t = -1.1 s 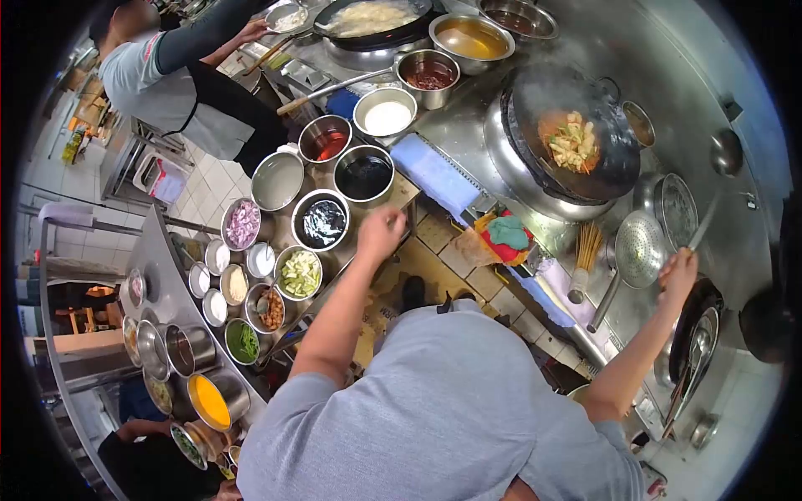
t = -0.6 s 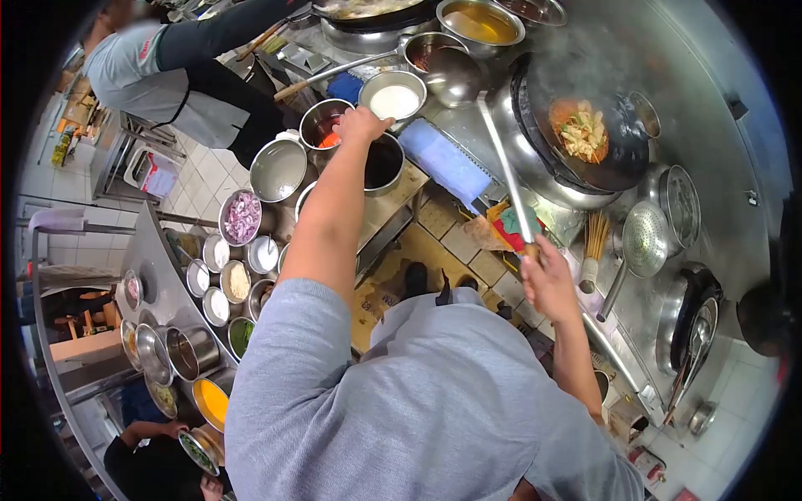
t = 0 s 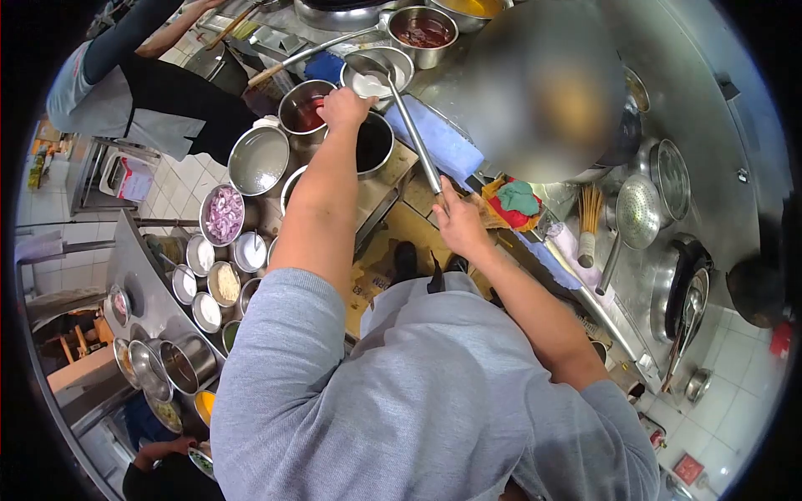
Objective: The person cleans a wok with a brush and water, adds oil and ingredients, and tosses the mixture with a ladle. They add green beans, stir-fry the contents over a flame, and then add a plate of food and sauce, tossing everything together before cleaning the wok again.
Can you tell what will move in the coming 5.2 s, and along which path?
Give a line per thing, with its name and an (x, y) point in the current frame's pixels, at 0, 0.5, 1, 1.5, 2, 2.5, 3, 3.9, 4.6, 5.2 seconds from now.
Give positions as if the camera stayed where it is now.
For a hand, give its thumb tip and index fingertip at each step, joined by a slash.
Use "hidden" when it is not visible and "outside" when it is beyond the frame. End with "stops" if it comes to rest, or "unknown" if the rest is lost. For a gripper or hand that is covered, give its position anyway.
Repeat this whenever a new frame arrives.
long steel ladle with wooden grip: (405, 119) (415, 123) (574, 133) (630, 161) (610, 162) (619, 171) (616, 163) (613, 160) (650, 212) (648, 200)
large black wok: (564, 100) (564, 100) (564, 100) (564, 100) (564, 100) (564, 100) (564, 100) (576, 104) (567, 126) (572, 105)
left hand: (376, 102)/(347, 98) (376, 101)/(349, 94) (372, 172)/(368, 165) (498, 172)/(499, 160) (490, 209)/(488, 199) (409, 254)/(402, 249) (396, 239)/(393, 240) (583, 162)/(580, 154) (622, 179)/(611, 172) (596, 180)/(585, 175)
right hand: (438, 206)/(448, 176) (447, 197)/(448, 188) (602, 226)/(586, 208) (608, 239)/(618, 222) (608, 225)/(613, 205) (606, 227)/(615, 208) (601, 220)/(614, 200) (601, 210)/(613, 192) (672, 298)/(677, 265) (665, 281)/(670, 251)

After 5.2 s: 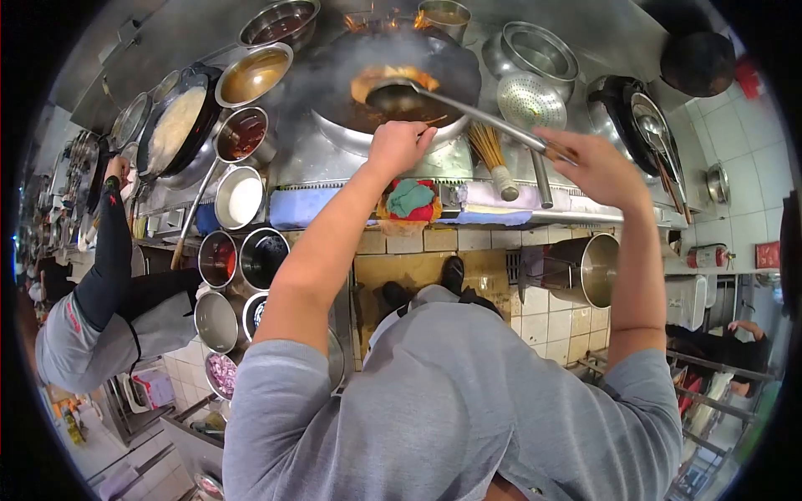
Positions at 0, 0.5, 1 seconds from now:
long steel ladle with wooden grip: (476, 114) (446, 85) (485, 116)
left hand: (437, 135)/(427, 138) (443, 169)/(433, 173) (425, 126)/(416, 128)
right hand: (562, 164)/(543, 133) (514, 136)/(497, 112) (549, 185)/(533, 152)

